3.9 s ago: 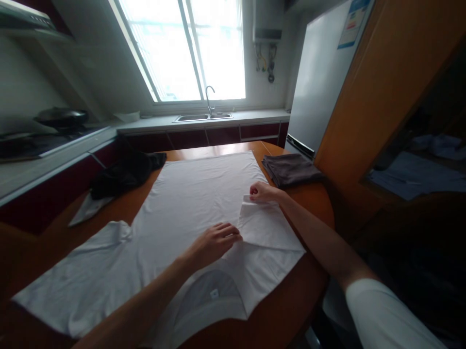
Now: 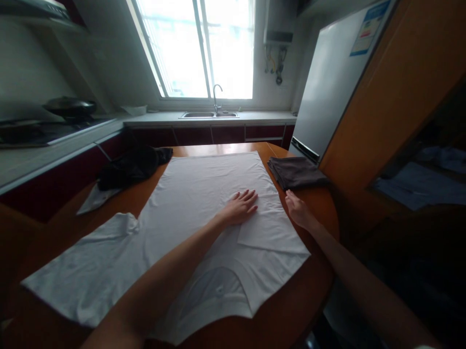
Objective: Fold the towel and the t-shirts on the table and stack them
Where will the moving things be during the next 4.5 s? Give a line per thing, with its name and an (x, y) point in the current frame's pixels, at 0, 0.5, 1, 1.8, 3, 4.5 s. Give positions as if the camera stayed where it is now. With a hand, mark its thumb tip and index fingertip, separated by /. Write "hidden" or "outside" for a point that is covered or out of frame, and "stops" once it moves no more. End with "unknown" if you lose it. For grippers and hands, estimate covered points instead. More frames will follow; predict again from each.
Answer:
white t-shirt: (208, 208) (207, 211) (208, 214) (208, 213) (211, 219) (221, 223)
left hand: (257, 208)/(259, 196) (257, 210)/(261, 198) (258, 213)/(261, 199) (258, 213)/(260, 199) (250, 255)/(257, 230) (54, 284)/(31, 279)
right hand: (286, 198)/(284, 192) (273, 205)/(274, 194) (270, 267)/(265, 236) (270, 209)/(269, 195) (260, 221)/(258, 206) (232, 210)/(228, 203)

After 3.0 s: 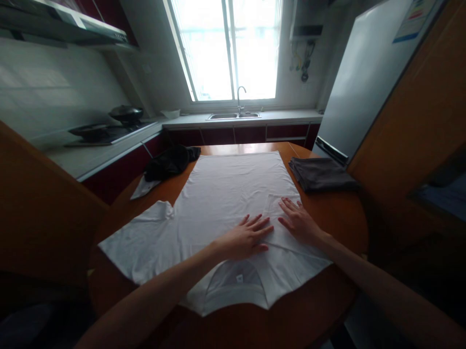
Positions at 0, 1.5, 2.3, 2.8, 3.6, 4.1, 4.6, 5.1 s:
white t-shirt: (233, 211) (241, 216) (233, 220) (240, 211) (243, 209) (243, 210) (242, 208) (241, 215)
left hand: (269, 249)/(276, 226) (118, 249)/(104, 242) (142, 227)/(152, 217) (162, 204)/(170, 199) (182, 217)/(187, 206) (179, 257)/(187, 237) (169, 232)/(176, 217) (196, 232)/(200, 215)
right hand: (279, 218)/(278, 204) (253, 204)/(249, 198) (196, 217)/(192, 220) (203, 221)/(200, 225) (211, 233)/(203, 225) (211, 237)/(206, 233) (212, 224)/(212, 219) (272, 197)/(270, 197)

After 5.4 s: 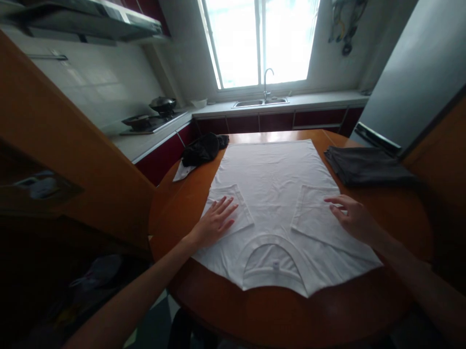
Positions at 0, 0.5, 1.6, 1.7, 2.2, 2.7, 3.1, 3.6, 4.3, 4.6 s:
left hand: (233, 221)/(239, 206) (229, 236)/(240, 221) (212, 192)/(214, 190) (213, 193)/(213, 191) (222, 199)/(220, 189) (228, 203)/(227, 191) (227, 205)/(226, 192) (223, 203)/(222, 191) (220, 201)/(218, 190) (226, 205)/(225, 190)
right hand: (331, 207)/(323, 203) (331, 214)/(326, 204) (318, 188)/(316, 180) (319, 188)/(317, 180) (325, 185)/(322, 179) (343, 179)/(339, 167) (349, 178)/(343, 167) (345, 179)/(340, 169) stops

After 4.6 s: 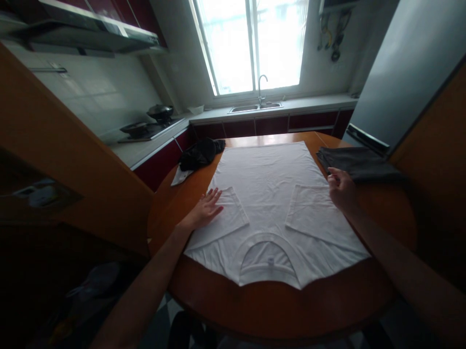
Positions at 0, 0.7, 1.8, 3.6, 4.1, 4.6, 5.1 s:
left hand: (222, 206)/(221, 192) (221, 243)/(229, 222) (229, 202)/(229, 192) (221, 196)/(222, 188) (224, 203)/(222, 192) (228, 237)/(236, 220) (211, 271)/(226, 250)
right hand: (331, 177)/(327, 170) (329, 178)/(325, 170) (366, 169)/(358, 165) unknown

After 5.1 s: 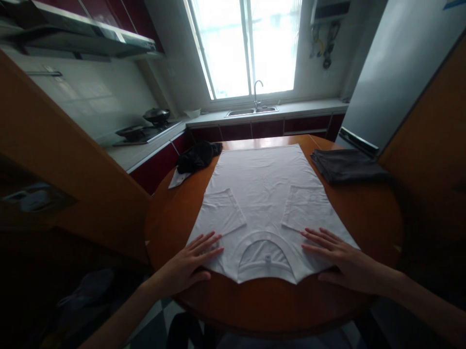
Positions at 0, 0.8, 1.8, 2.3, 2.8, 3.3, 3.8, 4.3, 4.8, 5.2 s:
white t-shirt: (264, 202) (264, 203) (262, 182) (262, 177) stops
left hand: (210, 270)/(224, 249) (183, 252)/(204, 249) (204, 186)/(202, 186) (213, 178)/(210, 178) (217, 176)/(214, 176) (217, 172)/(214, 172) (237, 171)/(240, 167) (243, 169)/(242, 169) (255, 180)/(256, 173) (207, 205)/(213, 198)
right hand: (320, 275)/(301, 248) (349, 252)/(334, 252) (320, 176)/(321, 177) (312, 171)/(311, 173) (308, 169)/(307, 171) (308, 168)/(308, 170) (282, 170)/(279, 168) (275, 166)/(278, 167) (266, 178)/(267, 171) (309, 200)/(303, 194)

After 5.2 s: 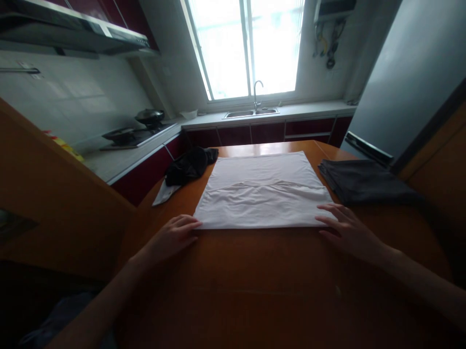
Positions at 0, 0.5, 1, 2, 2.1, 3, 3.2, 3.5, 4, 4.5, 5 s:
white t-shirt: (262, 191) (262, 191) (261, 236) (260, 250) (261, 249) (262, 247) (262, 247) (261, 248) (259, 247) (265, 244) (265, 243)
left hand: (196, 233)/(205, 223) (190, 230)/(199, 228) (146, 321)/(167, 309) (178, 259)/(178, 257) (180, 258)/(177, 258) (181, 261)/(179, 259) (179, 259)/(179, 251) (200, 276)/(203, 251) (210, 281)/(211, 252) (244, 303)/(243, 269) (271, 260)/(266, 235)
right hand: (323, 229)/(315, 220) (340, 224)/(335, 229) (384, 285)/(372, 285) (347, 227)/(342, 227) (341, 227)/(341, 229) (338, 226)/(338, 226) (336, 225)/(335, 221) (322, 245)/(317, 224) (304, 265)/(298, 237) (305, 262)/(303, 234) (272, 254)/(269, 230)

